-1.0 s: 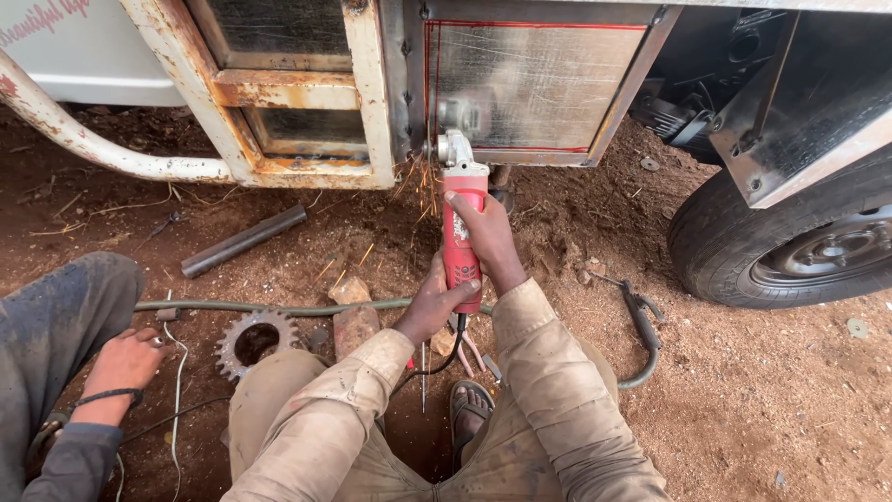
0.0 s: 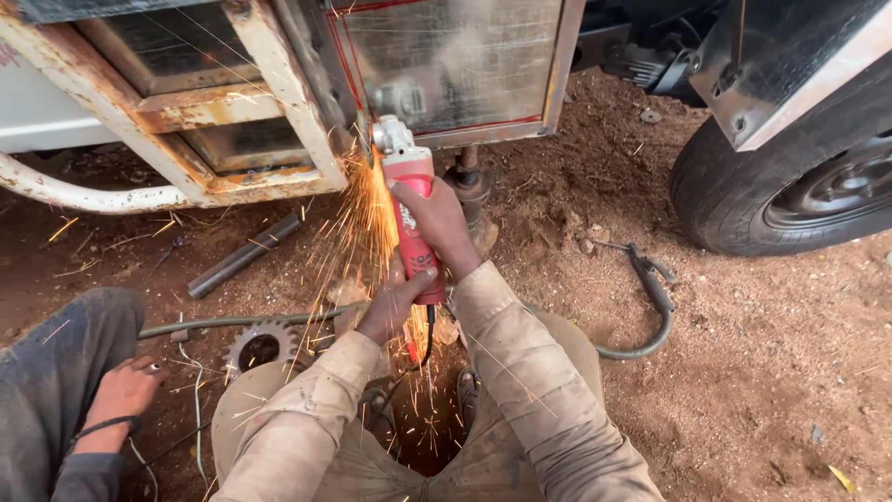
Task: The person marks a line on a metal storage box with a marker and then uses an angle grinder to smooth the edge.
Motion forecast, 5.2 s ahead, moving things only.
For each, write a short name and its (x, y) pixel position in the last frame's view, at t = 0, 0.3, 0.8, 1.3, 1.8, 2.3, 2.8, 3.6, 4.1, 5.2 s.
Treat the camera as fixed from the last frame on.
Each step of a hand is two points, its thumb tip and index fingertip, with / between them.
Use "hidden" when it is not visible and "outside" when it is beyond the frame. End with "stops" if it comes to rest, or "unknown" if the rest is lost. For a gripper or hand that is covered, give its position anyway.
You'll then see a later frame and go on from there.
red angle grinder: (410, 212) (411, 209) (413, 208) (413, 204) (412, 199) (413, 197) (414, 194) (411, 189) (408, 183) (404, 176)
left hand: (431, 270)/(424, 244) (431, 267)/(426, 240) (431, 265)/(428, 240) (434, 263)/(429, 238) (432, 261)/(430, 240) (432, 259)/(428, 233) (431, 256)/(429, 231) (428, 252)/(426, 229) (425, 249)/(421, 224) (424, 242)/(419, 216)
right hand: (393, 185)/(402, 191) (394, 183)/(407, 191) (395, 181)/(405, 189) (395, 180)/(410, 188) (394, 174)/(408, 180) (393, 173)/(411, 179) (393, 170)/(405, 178) (390, 164)/(406, 168) (388, 158)/(401, 163) (382, 151)/(400, 157)

